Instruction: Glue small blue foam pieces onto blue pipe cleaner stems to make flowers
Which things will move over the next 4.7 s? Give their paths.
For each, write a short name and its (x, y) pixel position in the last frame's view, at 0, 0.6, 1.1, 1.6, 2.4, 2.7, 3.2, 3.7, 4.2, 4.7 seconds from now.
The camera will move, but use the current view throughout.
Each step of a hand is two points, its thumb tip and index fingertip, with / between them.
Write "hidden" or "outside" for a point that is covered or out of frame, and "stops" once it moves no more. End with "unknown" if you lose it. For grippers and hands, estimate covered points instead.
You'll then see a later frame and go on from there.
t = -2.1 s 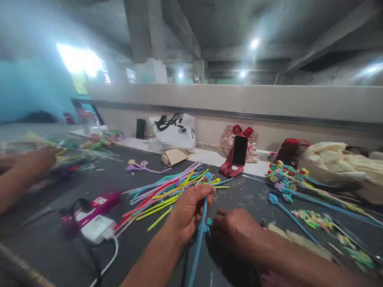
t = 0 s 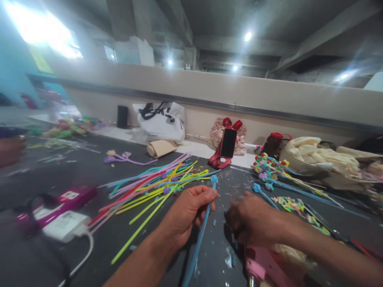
blue pipe cleaner stem with flower head: (203, 228) (203, 224) (202, 225) (178, 217) (185, 215) (188, 217) (188, 216) (192, 215) (211, 221) (216, 220)
left hand: (218, 191)/(215, 202) (216, 190)/(213, 201) (215, 189)/(212, 201) (190, 171)/(191, 174) (196, 175)/(197, 180) (199, 178)/(200, 184) (201, 178)/(198, 189) (202, 179)/(202, 187) (221, 197)/(216, 202) (226, 197)/(223, 206)
right hand: (244, 235)/(238, 233) (242, 223)/(242, 228) (229, 213)/(223, 216) (223, 254)/(217, 258) (222, 208)/(219, 212) (213, 207)/(203, 208) (208, 207)/(203, 210) (208, 206)/(203, 207) (230, 207)/(227, 208) (230, 204)/(229, 207)

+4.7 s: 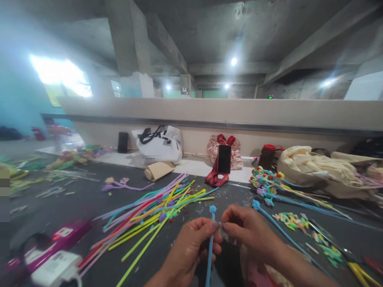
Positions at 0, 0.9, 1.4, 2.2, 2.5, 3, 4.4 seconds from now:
small blue foam piece: (220, 226) (219, 227) (218, 228) (223, 230) (226, 236) (222, 231) (227, 235)
left hand: (218, 220)/(218, 231) (217, 221)/(215, 229) (219, 222)/(216, 235) (222, 226)/(220, 241) (226, 231)/(225, 243) (222, 226)/(220, 239) (229, 232)/(221, 241)
right hand: (224, 228)/(224, 232) (223, 231)/(222, 236) (220, 229)/(223, 235) (224, 230)/(225, 234) (226, 234)/(227, 242) (223, 228)/(224, 233) (283, 215)/(277, 213)

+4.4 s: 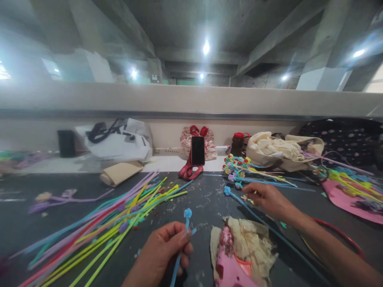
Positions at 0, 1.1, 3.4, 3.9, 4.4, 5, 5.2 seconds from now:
blue pipe cleaner stem with flower head: (179, 255) (198, 273) (192, 237) stops
pink hot glue gun: (230, 265) (233, 265) hidden hidden hidden (233, 234) (233, 234)
left hand: (195, 228)/(188, 239) (211, 239)/(209, 247) (192, 240)/(190, 247) (191, 242)/(191, 248) stops
right hand: (248, 197)/(243, 196) (252, 281)/(243, 276) unknown

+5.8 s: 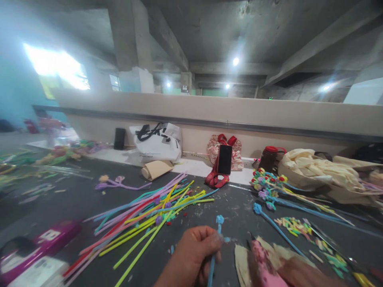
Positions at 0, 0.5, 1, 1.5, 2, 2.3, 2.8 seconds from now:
blue pipe cleaner stem with flower head: (214, 255) (225, 263) (225, 261) (239, 272) (244, 279) stops
pink hot glue gun: (280, 274) outside stops
small blue foam piece: (227, 240) (239, 254) (244, 248) (253, 245) (252, 264) (250, 266) (249, 269)
left hand: (226, 235)/(219, 252) (239, 248)/(229, 263) (237, 244)/(232, 269) (248, 273)/outside (246, 284)/outside (242, 284)/outside (243, 286)/outside

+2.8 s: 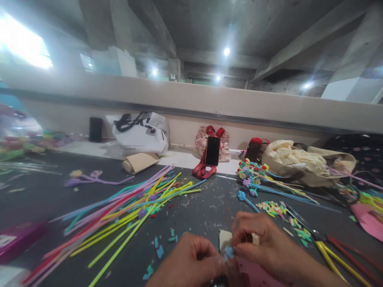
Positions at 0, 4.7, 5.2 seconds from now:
blue pipe cleaner stem with flower head: (224, 262) (222, 244) (224, 248)
small blue foam piece: (230, 251) (230, 232) (231, 239)
right hand: (237, 249)/(235, 255) (230, 251)/(222, 220) (231, 250)/(226, 243)

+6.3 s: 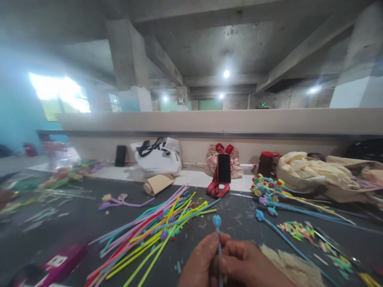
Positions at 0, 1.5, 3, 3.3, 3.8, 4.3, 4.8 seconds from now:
blue pipe cleaner stem with flower head: (220, 252) (239, 266) (183, 283) outside outside outside outside
small blue foam piece: (218, 220) (228, 239) (194, 210) (197, 211) (203, 216) (219, 228) (226, 231)
small blue foam piece: hidden hidden (206, 264) (206, 264) (218, 256) (228, 248) (229, 249)
left hand: (219, 234)/(229, 240) (236, 258)/(239, 261) (196, 223)/(194, 226) (199, 225)/(198, 227) (206, 229)/(207, 233) (222, 241)/(219, 250) (227, 245)/(224, 251)
right hand: (217, 262)/(221, 276) outside outside (232, 270)/(227, 280) (218, 256)/(213, 257) (234, 252)/(229, 251) (235, 251)/(232, 256)

